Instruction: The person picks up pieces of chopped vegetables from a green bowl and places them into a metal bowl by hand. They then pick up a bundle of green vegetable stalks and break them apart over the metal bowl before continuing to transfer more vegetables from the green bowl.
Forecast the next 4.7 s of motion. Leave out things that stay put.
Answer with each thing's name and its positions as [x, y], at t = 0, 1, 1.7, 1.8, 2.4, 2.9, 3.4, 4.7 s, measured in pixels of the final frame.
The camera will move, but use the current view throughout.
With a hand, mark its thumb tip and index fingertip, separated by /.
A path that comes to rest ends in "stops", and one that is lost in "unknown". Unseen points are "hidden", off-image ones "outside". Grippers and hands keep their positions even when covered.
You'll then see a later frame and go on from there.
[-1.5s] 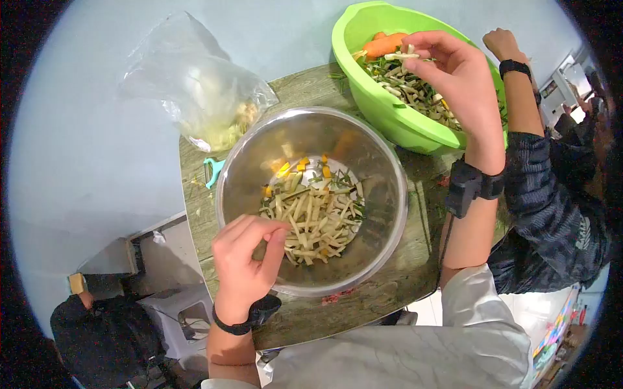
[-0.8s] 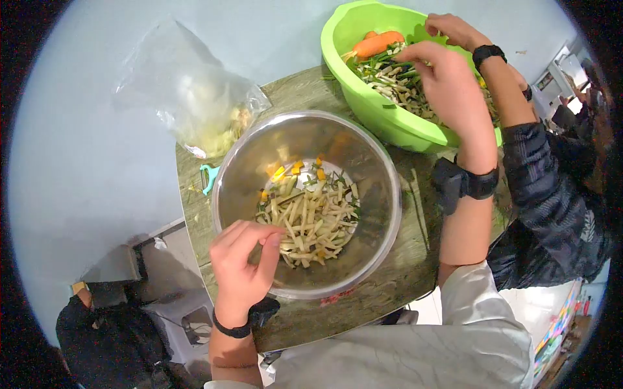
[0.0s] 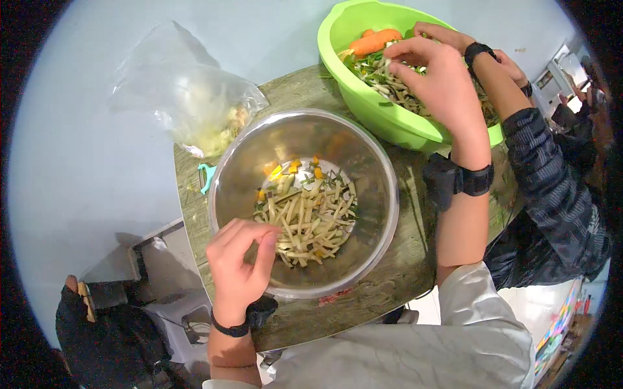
pale vegetable strip: hidden [407, 47] [246, 215] stops
left hand: [268, 233]/[272, 233] [266, 232]/[270, 233] [267, 235]/[271, 234] [269, 234]/[272, 234] [267, 232]/[270, 232] [268, 233]/[271, 235] [268, 233]/[272, 234] [280, 272]/[275, 268]
right hand: [397, 65]/[396, 53] [396, 52]/[392, 36] [404, 91]/[391, 88] [403, 85]/[393, 80] [398, 89]/[387, 87] [408, 50]/[408, 43] [401, 63]/[403, 59] [432, 70]/[428, 63]

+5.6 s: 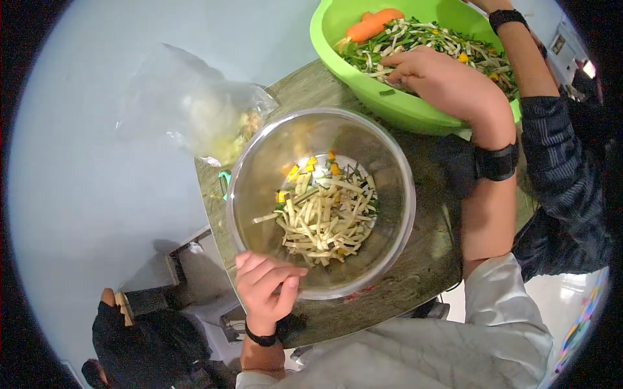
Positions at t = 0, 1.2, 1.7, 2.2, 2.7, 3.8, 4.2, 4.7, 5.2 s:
long pale vegetable strip: hidden hidden hidden hidden [386, 52] [312, 68] [310, 121] [309, 162] [309, 162]
right hand: [404, 84]/[395, 80] [420, 62]/[415, 58] [423, 69]/[420, 70] [416, 63]/[424, 63] [402, 33]/[408, 35] [364, 50]/[362, 50] [415, 25]/[412, 11] [403, 87]/[390, 74] [403, 59]/[398, 55]

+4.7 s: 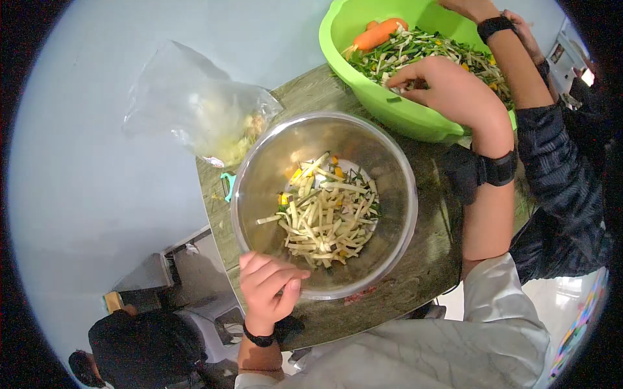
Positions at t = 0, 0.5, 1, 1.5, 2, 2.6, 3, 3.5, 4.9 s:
right hand: [408, 95]/[396, 82] [409, 69]/[405, 64] [408, 55]/[404, 47] [412, 50]/[409, 40] [409, 44]/[404, 36] [415, 52]/[409, 38] [403, 86]/[391, 78] [404, 88]/[393, 83] [412, 58]/[396, 31]

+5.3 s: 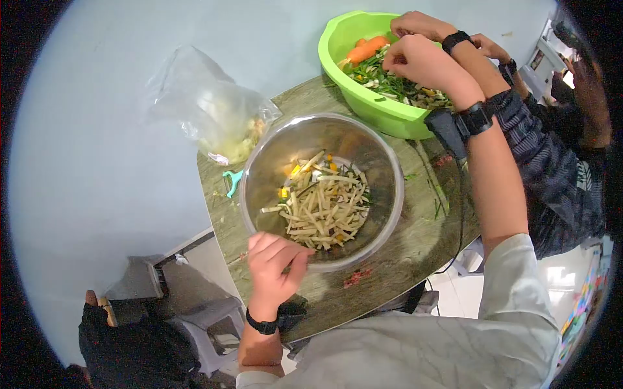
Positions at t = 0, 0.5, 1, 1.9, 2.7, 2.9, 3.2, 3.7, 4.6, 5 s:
thin pale vegetable strip: hidden hidden hidden hidden [382, 57] [354, 77] hidden hidden hidden hidden
green vegetable stalks: hidden hidden hidden hidden hidden hidden hidden hidden [312, 147] [283, 192]
left hand: [304, 252]/[307, 254] [302, 252]/[306, 253] [302, 252]/[307, 253] [303, 254]/[307, 253] [304, 254]/[306, 255] [303, 253]/[306, 254] [304, 254]/[307, 254] [304, 255]/[308, 254] [291, 254]/[289, 252] [283, 217]/[255, 179]
right hand: [396, 70]/[391, 63] [397, 67]/[391, 61] [388, 79]/[387, 74] [383, 63]/[384, 59] [384, 47]/[385, 42] [360, 56]/[357, 51] [353, 54]/[357, 52] [372, 78]/[373, 74] [331, 140]/[330, 128] [313, 192]/[297, 174]

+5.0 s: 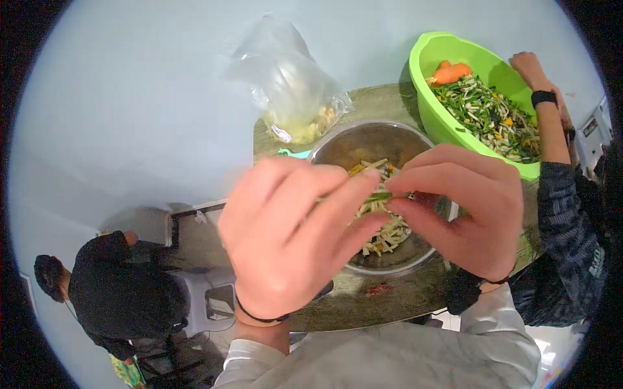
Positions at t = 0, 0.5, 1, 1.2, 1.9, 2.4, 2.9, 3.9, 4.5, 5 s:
green vegetable stalks: [378, 196] [395, 183] [448, 77] hidden hidden hidden hidden hidden hidden hidden
left hand: [364, 219]/[362, 177] [362, 199]/[373, 176] [437, 76]/[444, 68] [450, 91]/[453, 89] [458, 123]/[463, 118] [455, 116]/[457, 111] [464, 90]/[460, 85] [472, 106]/[471, 101] [495, 132]/[489, 128] [506, 126]/[498, 120]
right hand: [403, 204]/[399, 185] [414, 194]/[415, 176] [400, 278]/[396, 265] [410, 282]/[407, 266] [421, 283]/[415, 263] [413, 284]/[404, 262] [405, 289]/[394, 267] [394, 303]/[386, 287] [395, 292]/[390, 274] [397, 290]/[393, 272]

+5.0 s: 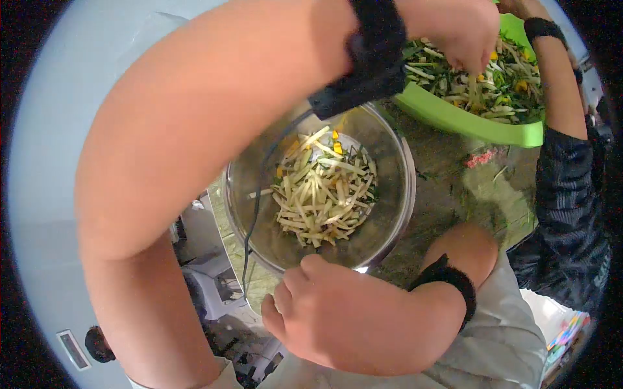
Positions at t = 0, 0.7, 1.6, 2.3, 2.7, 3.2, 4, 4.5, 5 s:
small vegetable piece: [474, 83] [279, 179] hidden hidden hidden hidden hidden hidden hidden
handful of mixed chopped vegetables: hidden hidden hidden hidden hidden [430, 46] [422, 1] outside outside
left hand: [485, 67]/[471, 58] [274, 182]/[273, 175] [470, 67]/[470, 64] [489, 75]/[492, 62] [483, 80]/[483, 62] [465, 45]/outside outside/[439, 11] outside/[436, 6] outside
right hand: [307, 324]/[301, 304] [309, 329]/[296, 305] [316, 317]/[300, 289] [316, 322]/[293, 295] [318, 323]/[293, 296] [316, 325]/[288, 298] [316, 324]/[289, 299] [310, 322]/[285, 300] [353, 267]/[359, 246]

